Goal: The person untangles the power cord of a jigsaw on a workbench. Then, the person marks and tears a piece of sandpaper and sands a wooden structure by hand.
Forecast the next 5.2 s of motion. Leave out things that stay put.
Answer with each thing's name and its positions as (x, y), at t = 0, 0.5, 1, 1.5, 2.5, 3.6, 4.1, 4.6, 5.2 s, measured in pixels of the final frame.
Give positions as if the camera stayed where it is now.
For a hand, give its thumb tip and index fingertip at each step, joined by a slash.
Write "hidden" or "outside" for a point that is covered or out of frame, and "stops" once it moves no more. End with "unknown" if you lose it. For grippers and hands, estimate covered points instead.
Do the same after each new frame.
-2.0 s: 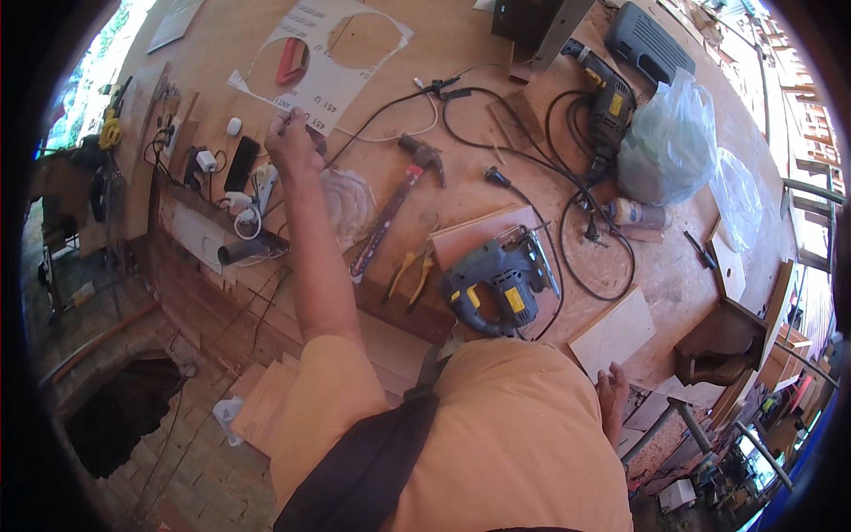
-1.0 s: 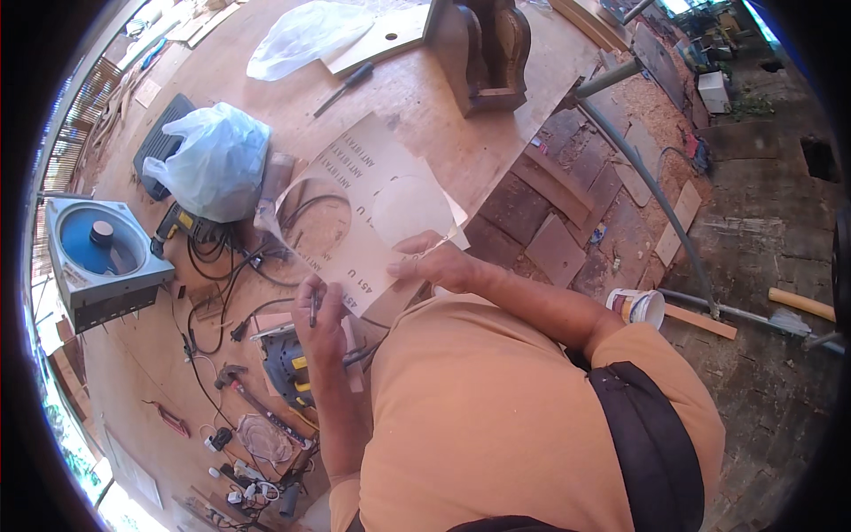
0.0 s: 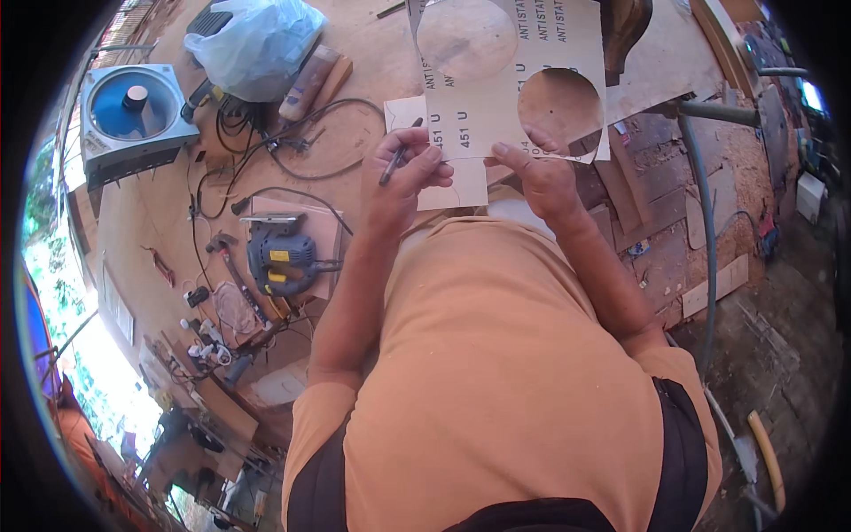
sandpaper sheet with two round holes: (508, 73) (504, 95) (477, 110) (477, 110) (477, 110) (477, 110) (476, 110) (475, 111) (455, 110)
pen with black cap: (399, 153) (341, 172) (368, 167) (395, 164) (434, 185) (440, 200) (383, 168) (376, 170) (350, 147)
left hand: (433, 148)/(431, 136) (314, 157)/(361, 152) (366, 152)/(390, 158) (415, 164)/(430, 176) (411, 188)/(419, 178) (430, 206)/(430, 199) (391, 183)/(390, 185) (384, 187)/(386, 186) (376, 160)/(380, 161)
right hand: (498, 149)/(489, 138) (489, 135)/(487, 131) (464, 170)/(471, 185) (429, 183)/(436, 200) (453, 187)/(454, 187) (453, 194)/(456, 206) (484, 148)/(494, 140) (509, 124)/(521, 120) (506, 129)/(506, 126)

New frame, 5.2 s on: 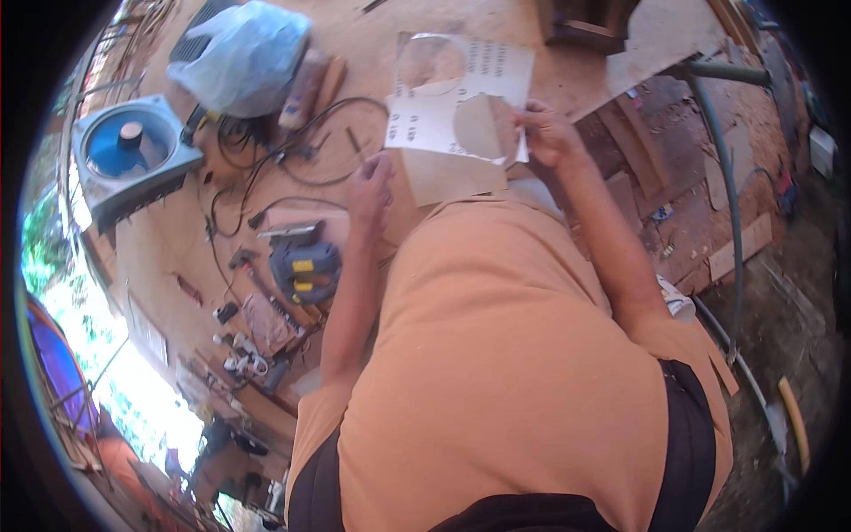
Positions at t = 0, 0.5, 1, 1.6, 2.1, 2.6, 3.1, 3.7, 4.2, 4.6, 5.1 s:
sandpaper sheet with two round holes: (460, 97) (448, 96) (434, 120) (417, 161) (428, 161) (462, 92) (435, 31) (453, 18) stops
pen with black cap: (358, 150) (354, 135) (308, 146) (391, 82) (436, 89) (358, 130) (356, 137) (358, 136) (358, 136) (358, 136) hidden
black-handled chisel: (375, 5) (375, 5) (375, 5) (375, 5) (375, 5) (375, 5) (375, 5) outside outside outside outside
left hand: (386, 158)/(391, 159) (386, 145)/(381, 149) (335, 142)/(340, 146) (400, 104)/(397, 91) (423, 114)/(423, 108) (370, 137)/(366, 144) (359, 156)/(350, 150) (375, 2)/outside (372, 10)/(368, 12) outside outside
right hand: (516, 110)/(515, 107) (513, 106)/(513, 105) (504, 110)/(503, 113) (475, 140)/(475, 143) (469, 119)/(466, 117) (517, 78)/(509, 78) (479, 28)/(489, 17) (478, 34)/(480, 11) stops

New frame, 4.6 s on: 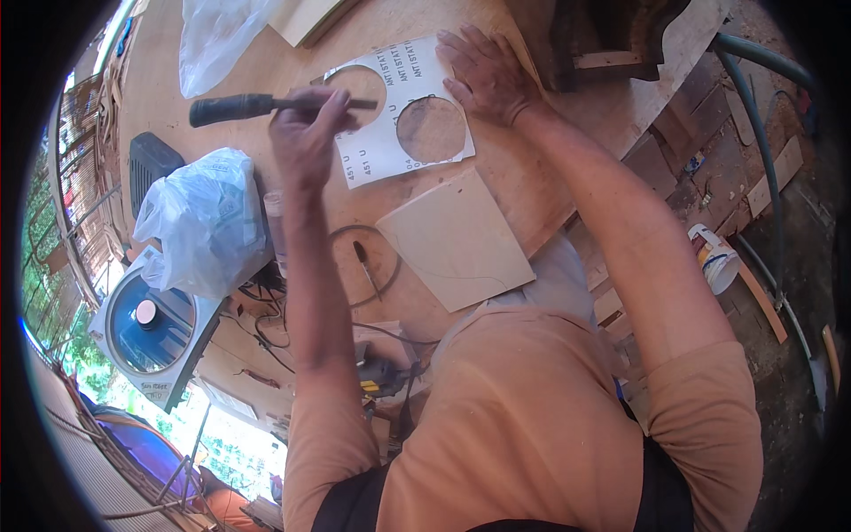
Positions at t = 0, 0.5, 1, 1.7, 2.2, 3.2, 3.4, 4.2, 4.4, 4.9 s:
black-handled chisel: (277, 105) (343, 43) (358, 22) (358, 18) (357, 19) (368, 65) (374, 75) (297, 137) (282, 136) (296, 149)
left hand: (336, 94)/(334, 94) (395, 28)/(394, 38) (406, 25)/(403, 35) (410, 29)/(407, 46) (408, 30)/(405, 49) (420, 69)/(418, 85) (422, 76)/(421, 91) (328, 139)/(333, 155) (330, 147)/(327, 160) (437, 237)/(423, 236)
right hand: (452, 81)/(445, 50) (449, 81)/(441, 50) (447, 81)/(438, 49) (446, 79)/(438, 45) (450, 76)/(440, 43) (452, 75)/(444, 43) (453, 76)/(445, 42) (460, 74)/(450, 41) (450, 77)/(443, 36) (442, 48)/(445, 17)

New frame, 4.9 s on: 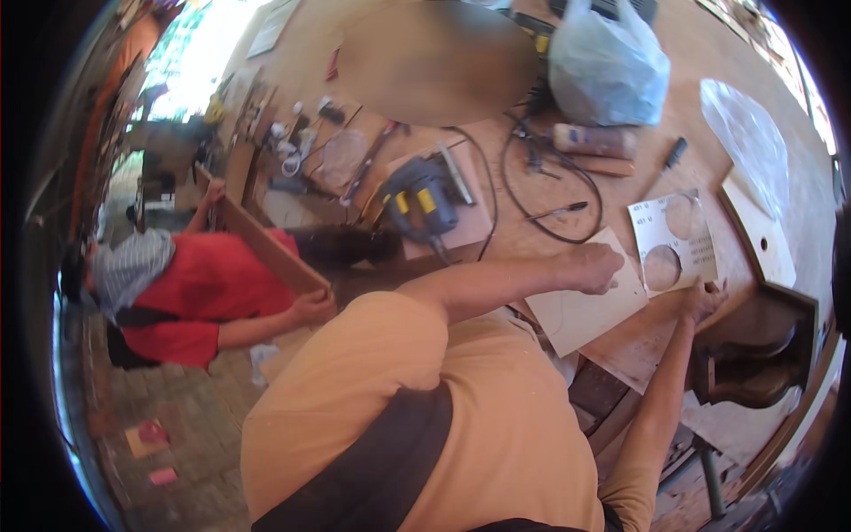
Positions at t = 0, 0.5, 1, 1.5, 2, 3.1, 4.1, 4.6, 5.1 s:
sandpaper sheet with two round holes: (673, 242) (641, 273) (604, 295) (615, 275) (589, 271) (574, 265) stops
filled pale blue plastic bag: (608, 66) (608, 66) (608, 66) (608, 66) (608, 66) (647, 108) stops
yellow and black tape measure: hidden hidden hidden hidden hidden hidden (598, 6) (593, 11) (496, 53)
left hand: (616, 281)/(608, 267) (679, 248)/(660, 188) (652, 237)/(672, 238) (652, 228)/(663, 236) (612, 215)/(611, 224) (671, 89)/(671, 84) outside (602, 1)/outside (597, 10)/outside
right hand: (703, 274)/(718, 276) (732, 289)/(722, 277) (667, 259)/(689, 239) (671, 232)/(650, 229) (617, 221)/(615, 217) (696, 228)/(711, 228) stops

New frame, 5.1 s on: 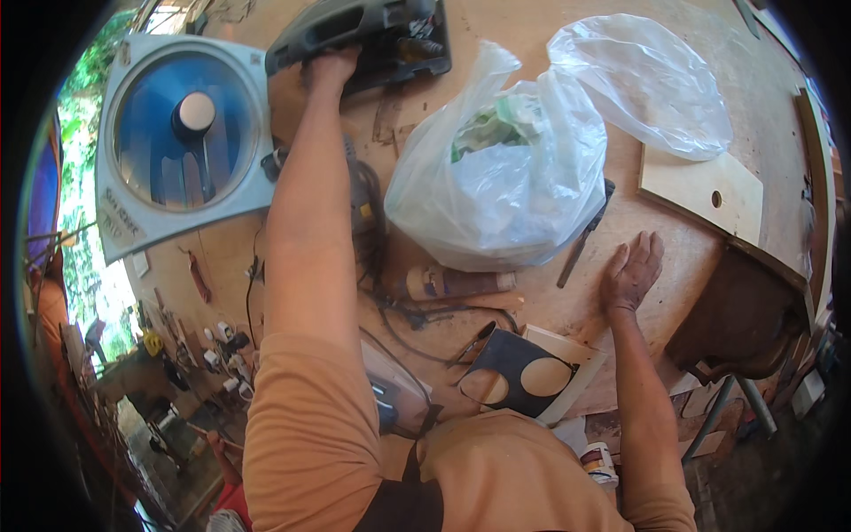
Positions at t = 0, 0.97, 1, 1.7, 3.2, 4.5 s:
sandpaper sheet with two round holes: (516, 374) (516, 374) (516, 374) (516, 374) (538, 364) (550, 434)
dark plastic tool case: (366, 37) (361, 62) stops
yellow and black tape measure: (300, 207) (280, 369) (280, 372) (299, 418) (299, 418) hidden
left hand: (360, 47)/(332, 38) (286, 377)/(279, 373) (290, 374)/(285, 367) (262, 401)/(256, 393) (482, 428)/(493, 416) (562, 479)/(567, 464)
right hand: (627, 248)/(645, 234) (638, 285)/(648, 269) (634, 301)/(643, 283) (583, 367)/(589, 363) (612, 450)/(606, 434) (566, 469)/(565, 462)

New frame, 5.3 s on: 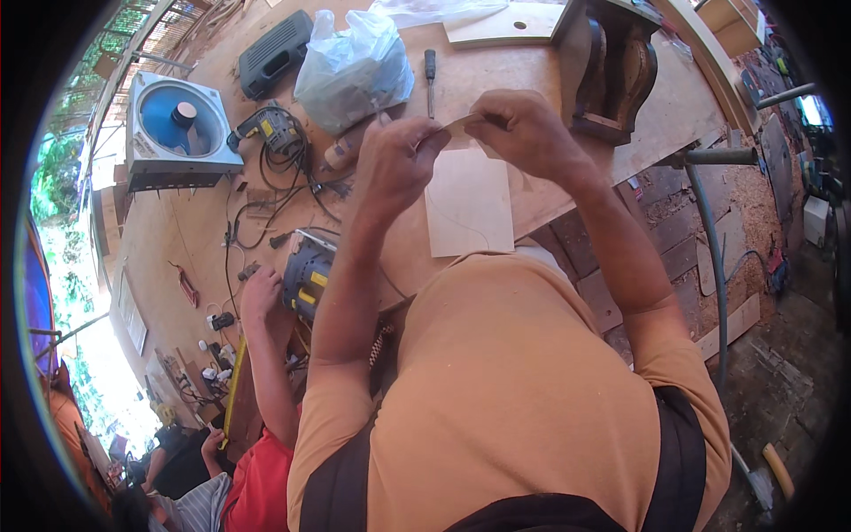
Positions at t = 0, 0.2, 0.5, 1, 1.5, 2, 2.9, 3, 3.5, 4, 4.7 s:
sandpaper sheet with two round holes: (445, 130) (457, 171) (456, 195) (455, 213) (394, 181) (477, 28) stops
narrow strip of sandpaper: hidden hidden hidden hidden (570, 147) (553, 142) (503, 134) (506, 131) (492, 141) (485, 219) (495, 233)
left hand: (444, 139)/(439, 140) (456, 133)/(446, 140) (451, 153)/(446, 158) (457, 167)/(455, 168) (352, 125)/(360, 129) (495, 123)/(491, 111) (479, 172)/(467, 157) (483, 176)/(473, 163) (459, 166)/(456, 165) (478, 222)/(474, 227) (491, 235)/(486, 238)
right hand: (473, 130)/(480, 127) (470, 134)/(478, 135) (474, 145)/(476, 138) (480, 154)/(487, 157) (575, 118)/(566, 117) (549, 144)/(547, 123) (519, 130)/(524, 125) (522, 127)/(529, 126) (520, 126)/(526, 119) (494, 222)/(500, 220) (504, 242)/(508, 238)

